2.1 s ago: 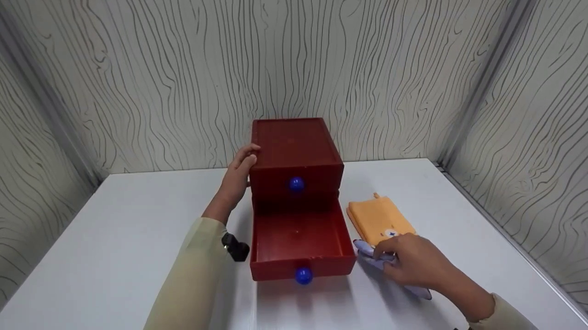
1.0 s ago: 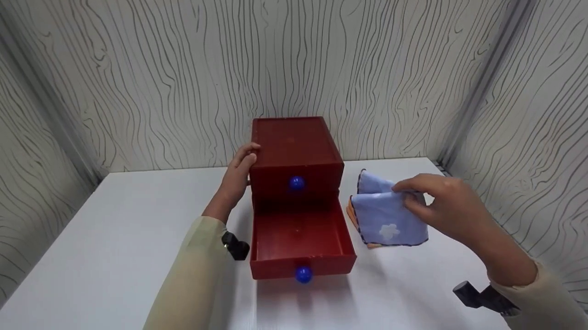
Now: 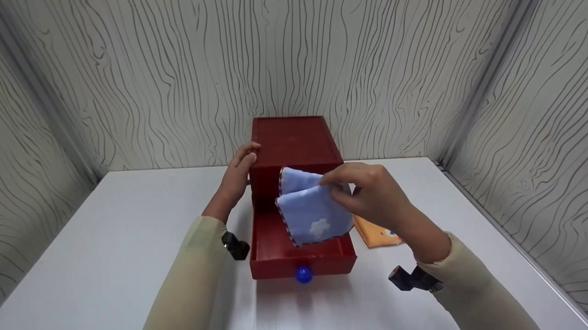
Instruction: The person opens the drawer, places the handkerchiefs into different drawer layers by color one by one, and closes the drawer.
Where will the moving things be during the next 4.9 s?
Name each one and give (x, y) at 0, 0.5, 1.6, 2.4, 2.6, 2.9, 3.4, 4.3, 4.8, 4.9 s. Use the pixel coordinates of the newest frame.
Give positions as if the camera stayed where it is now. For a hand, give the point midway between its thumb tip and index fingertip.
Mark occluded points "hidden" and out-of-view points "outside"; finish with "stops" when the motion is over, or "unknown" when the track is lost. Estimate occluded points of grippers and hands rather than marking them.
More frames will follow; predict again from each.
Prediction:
light blue flowered handkerchief: (312, 208) (298, 205) (296, 226) stops
right hand: (334, 194) (320, 198) (318, 225) (320, 233) (320, 236) (320, 241) (321, 251) (318, 268) (315, 284) (314, 285)

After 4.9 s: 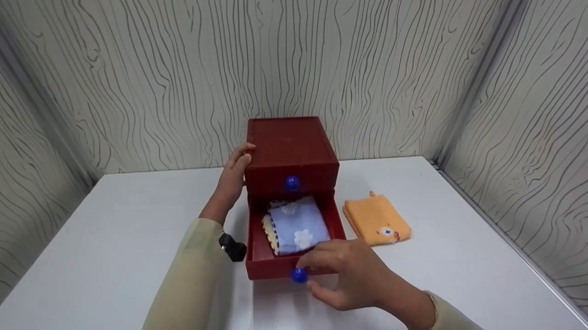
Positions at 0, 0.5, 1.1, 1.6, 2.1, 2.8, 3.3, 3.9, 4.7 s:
red drawer with blue knob: (297, 258) (297, 258) (297, 258) (297, 259) (298, 258) (298, 257) (298, 256) (297, 252) (296, 246)
right hand: (310, 284) (308, 292) (302, 299) (301, 291) (300, 290) (301, 286) (301, 285) (302, 281) (303, 274)

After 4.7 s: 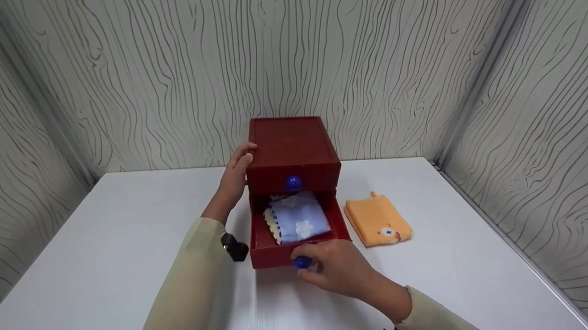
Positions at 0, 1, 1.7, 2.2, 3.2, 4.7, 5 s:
red drawer with blue knob: (298, 246) (296, 236) (295, 229) (295, 225) (293, 216) (292, 205) (292, 204)
right hand: (304, 274) (303, 263) (303, 253) (302, 248) (299, 234) (295, 218) (294, 218)

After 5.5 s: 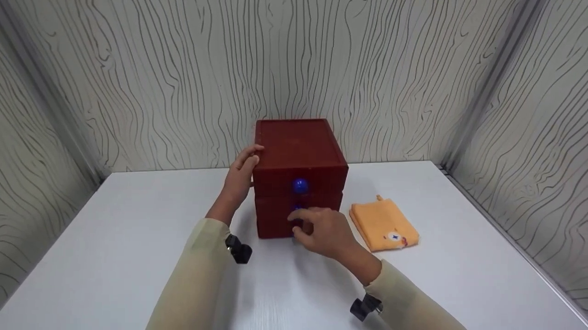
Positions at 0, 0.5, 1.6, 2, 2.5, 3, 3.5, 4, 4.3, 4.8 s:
red drawer with blue knob: (289, 229) (289, 229) (293, 229) (294, 229) (294, 230) (293, 231) (294, 234) (295, 240) (295, 243) (296, 246)
right hand: (299, 233) (303, 246) (301, 241) (301, 242) (300, 242) (301, 245) (302, 253) (303, 262) (305, 267) (306, 273)

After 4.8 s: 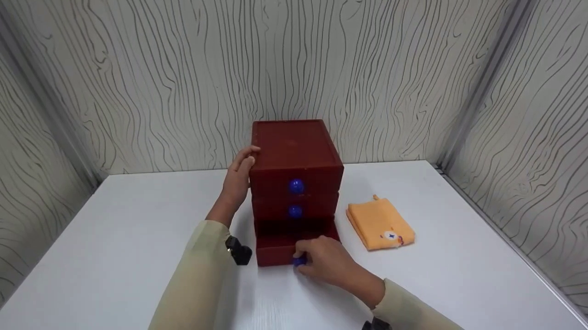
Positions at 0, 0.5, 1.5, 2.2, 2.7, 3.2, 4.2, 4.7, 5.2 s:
orange handkerchief: (380, 224) (380, 224) (380, 224) (380, 224) (380, 224) (380, 224) (376, 213) (372, 210) (370, 208)
red drawer with blue knob: (293, 246) (294, 250) (298, 260) stops
right hand: (303, 272) (305, 277) (311, 294) (336, 257) (357, 245) (366, 242) (365, 241) (369, 239) (369, 223)

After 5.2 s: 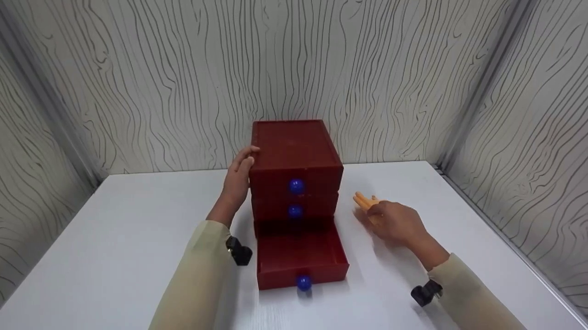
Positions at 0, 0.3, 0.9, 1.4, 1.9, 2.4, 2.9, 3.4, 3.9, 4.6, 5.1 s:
orange handkerchief: (369, 207) (372, 206) (376, 217) (368, 223) (334, 224) (294, 229) (287, 228) (287, 242) (286, 242) (291, 246) (295, 246)
right hand: (369, 223) (379, 222) (391, 220) (387, 225) (359, 230) (319, 234) (308, 236) (309, 248) (304, 249) (313, 264) (313, 272)

